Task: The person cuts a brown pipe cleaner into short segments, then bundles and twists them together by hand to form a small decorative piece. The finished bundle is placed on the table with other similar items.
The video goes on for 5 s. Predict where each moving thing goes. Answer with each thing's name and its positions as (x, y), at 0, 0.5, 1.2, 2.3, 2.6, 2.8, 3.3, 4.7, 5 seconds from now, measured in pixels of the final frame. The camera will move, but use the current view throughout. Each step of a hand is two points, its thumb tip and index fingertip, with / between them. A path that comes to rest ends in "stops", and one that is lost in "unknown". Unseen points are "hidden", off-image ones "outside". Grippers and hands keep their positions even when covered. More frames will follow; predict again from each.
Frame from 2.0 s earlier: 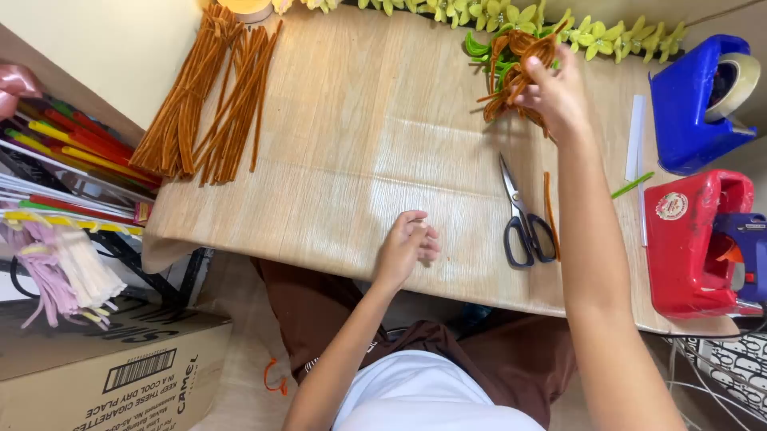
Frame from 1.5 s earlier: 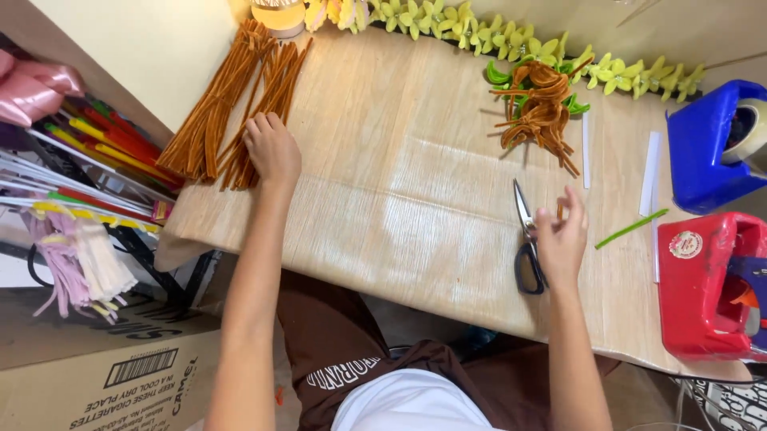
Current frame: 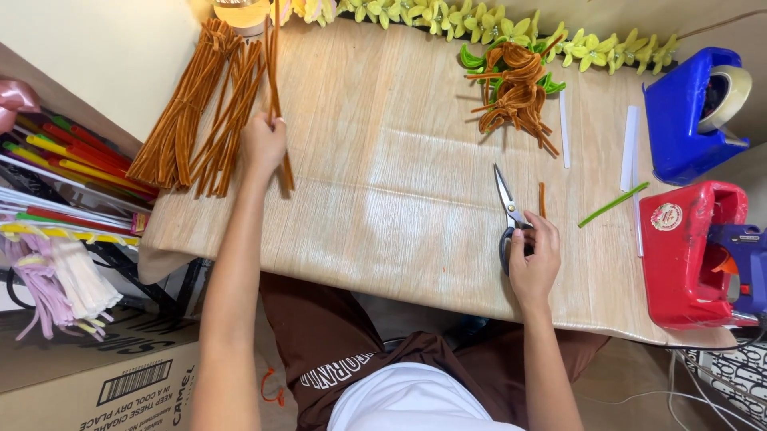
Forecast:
brown pipe cleaner: (277, 114) (380, 157) (384, 151) (492, 215) (475, 241) (459, 248) (452, 241) (471, 200) (468, 194)
brown pipe cleaner: (274, 110) (378, 161) stops
brown pipe cleaner: (273, 66) (387, 134) (234, 113) stops
left hand: (288, 125)/(285, 131) (371, 167)/(370, 177) (362, 172)/(353, 164) (422, 235)/(434, 227) (391, 243)/(396, 236) (384, 220)/(376, 211) (459, 211)/(461, 202) (449, 249)/(446, 266) (444, 240)/(451, 254)
right hand: (520, 230)/(526, 214) (520, 231)/(524, 216) (519, 231)/(521, 216) (506, 206)/(482, 187) (556, 203)/(540, 211) (545, 207)/(524, 212) (465, 227)/(460, 221) (490, 138)/(488, 139) (491, 130)/(487, 132)

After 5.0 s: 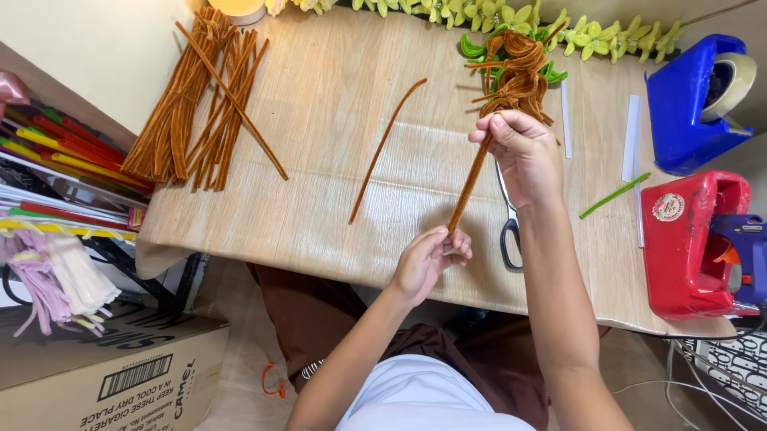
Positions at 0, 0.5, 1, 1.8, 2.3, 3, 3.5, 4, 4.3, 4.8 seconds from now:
brown pipe cleaner: (470, 184) (473, 190) (458, 203) (469, 191) (465, 192) (437, 241) (451, 232) stops
left hand: (446, 231)/(453, 245) (456, 245)/(452, 262) (473, 189)/(483, 193) (464, 203)/(477, 198) (450, 234)/(464, 240) (447, 251)/(461, 247) (452, 248)/(454, 245) (455, 236)/(457, 234) (456, 234)/(455, 236) (444, 235)/(449, 242)
right hand: (494, 118)/(490, 121) (492, 119)/(486, 125) (468, 143)/(463, 144) (489, 133)/(487, 133) (480, 133)/(478, 133) (450, 194)/(442, 190) (462, 206)/(457, 201) (460, 222)/(449, 217) (461, 226)/(447, 221) (457, 235)/(446, 221)

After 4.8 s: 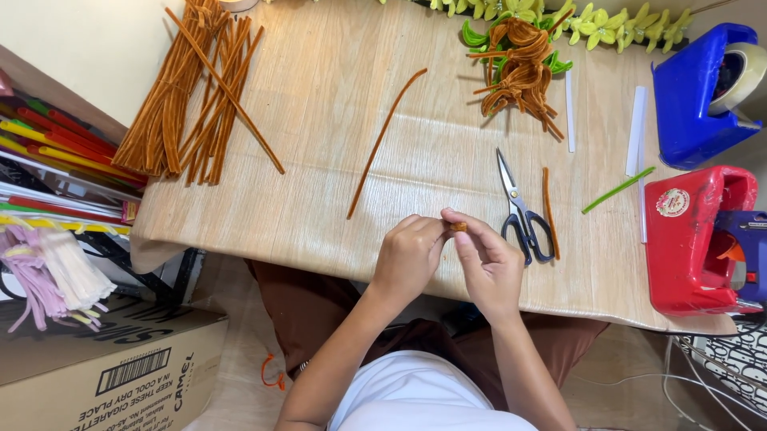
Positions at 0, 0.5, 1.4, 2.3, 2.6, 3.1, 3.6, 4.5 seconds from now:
brown pipe cleaner: (457, 227) (467, 220) (476, 206) (458, 208) (459, 199) (472, 170) stops
short brown pipe cleaner: (549, 213) (549, 213) (549, 213) (549, 213) (549, 213) (549, 213) (464, 215) (481, 218)
left hand: (445, 229)/(450, 237) (468, 215)/(472, 232) (469, 221)/(472, 251) (446, 221)/(444, 239) (438, 238)/(438, 252) (385, 236)/(394, 250) (451, 189)/(467, 189) (483, 225)/(492, 211)
right hand: (459, 230)/(448, 216) (463, 194)/(456, 200) (469, 167)/(464, 176) (457, 178)/(451, 185) (463, 171)/(455, 177) (529, 191)/(558, 178) (471, 235)/(469, 221) (485, 223)/(512, 222)

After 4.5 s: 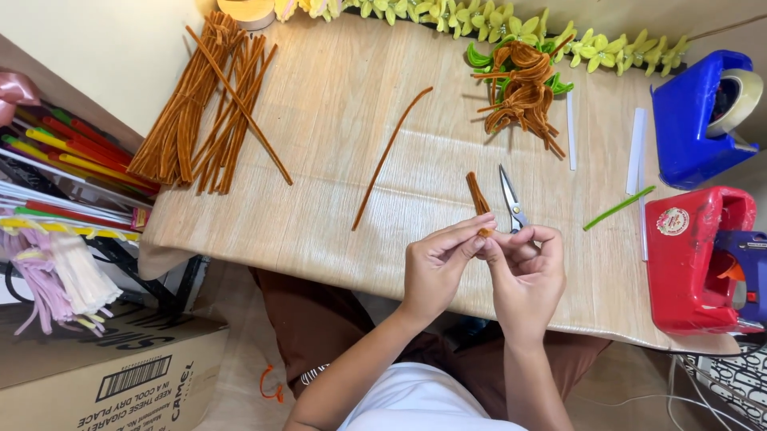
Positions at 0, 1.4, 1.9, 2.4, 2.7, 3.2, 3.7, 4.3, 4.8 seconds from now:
short brown pipe cleaner: (484, 233) (467, 229) (478, 224) (493, 209) (478, 222) (476, 218) (474, 217) (521, 171) (480, 193)
left hand: (486, 240)/(495, 227) (458, 232)/(470, 246) (467, 235)/(471, 251) (464, 258)/(460, 267) (464, 226)/(484, 239) (467, 232)/(465, 247) (464, 233)/(464, 252) (380, 242)/(390, 239) (369, 221)/(376, 221)
right hand: (488, 238)/(514, 238) (472, 194)/(466, 193) (479, 192)/(472, 190) (501, 171)/(495, 170) (482, 184)/(477, 182) (480, 185)/(473, 184) (475, 188)/(471, 186) (522, 142)/(522, 139) (509, 180)/(508, 170)

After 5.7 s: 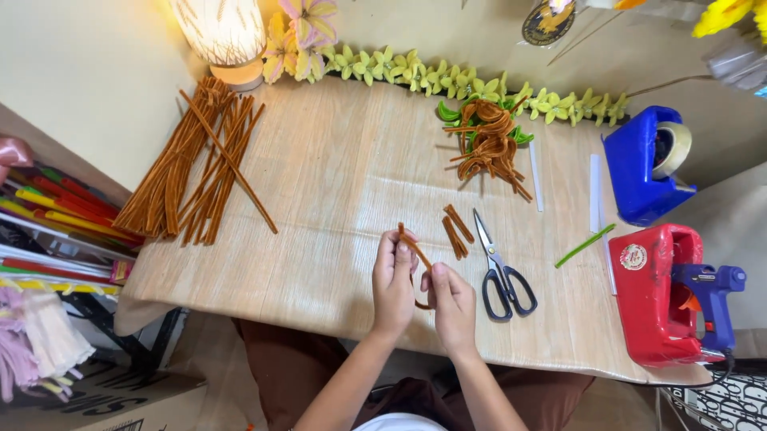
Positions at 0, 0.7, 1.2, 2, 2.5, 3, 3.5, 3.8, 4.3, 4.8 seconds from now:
brown pipe cleaner: (422, 273) (447, 262) (458, 270) (445, 299) (450, 272) (450, 275) (456, 265) (448, 273) (455, 271) (461, 260)
left hand: (404, 243)/(418, 245) (444, 266)/(451, 255) (450, 273)/(458, 260) (443, 268)/(447, 256) (442, 276)/(449, 269) (446, 277)/(454, 275) (439, 304)/(443, 324) (437, 292)/(448, 306) (446, 284)/(459, 300) (447, 294)/(443, 308)
right hand: (438, 265)/(425, 292) (447, 266)/(455, 246) (458, 267)/(462, 266) (451, 273)/(451, 270) (458, 273)/(463, 259) (454, 276)/(452, 266) (472, 213)/(465, 212) (464, 208)/(455, 219) (471, 204)/(463, 212) (465, 203)/(462, 209)

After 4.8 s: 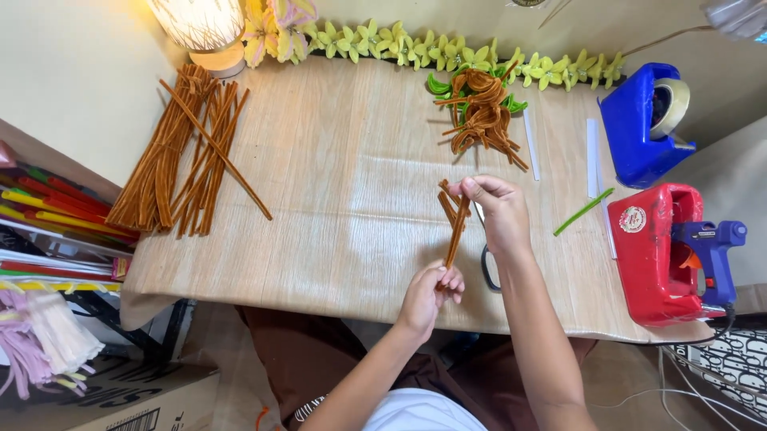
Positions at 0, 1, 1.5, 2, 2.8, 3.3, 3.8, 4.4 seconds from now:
brown pipe cleaner: (457, 233) (469, 207) (468, 205) (441, 204) (430, 185) (427, 232) (388, 234) (423, 215)
short brown pipe cleaner: (448, 210) (448, 210) (448, 210) (448, 210) (448, 210) (448, 210) (448, 210) (431, 226)
left hand: (447, 270)/(443, 283) (445, 250)/(452, 263) (448, 255)/(444, 274) (417, 246)/(420, 238) (424, 239)/(425, 236) (423, 245)/(422, 239) (387, 244)/(386, 241) (427, 224)/(425, 214)
right hand: (458, 176)/(456, 182) (493, 141)/(483, 154) (484, 135)/(476, 146) (446, 140)/(441, 151) (422, 223)/(425, 215) (432, 230)/(432, 226) (449, 220)/(460, 210) (437, 236)/(440, 231)

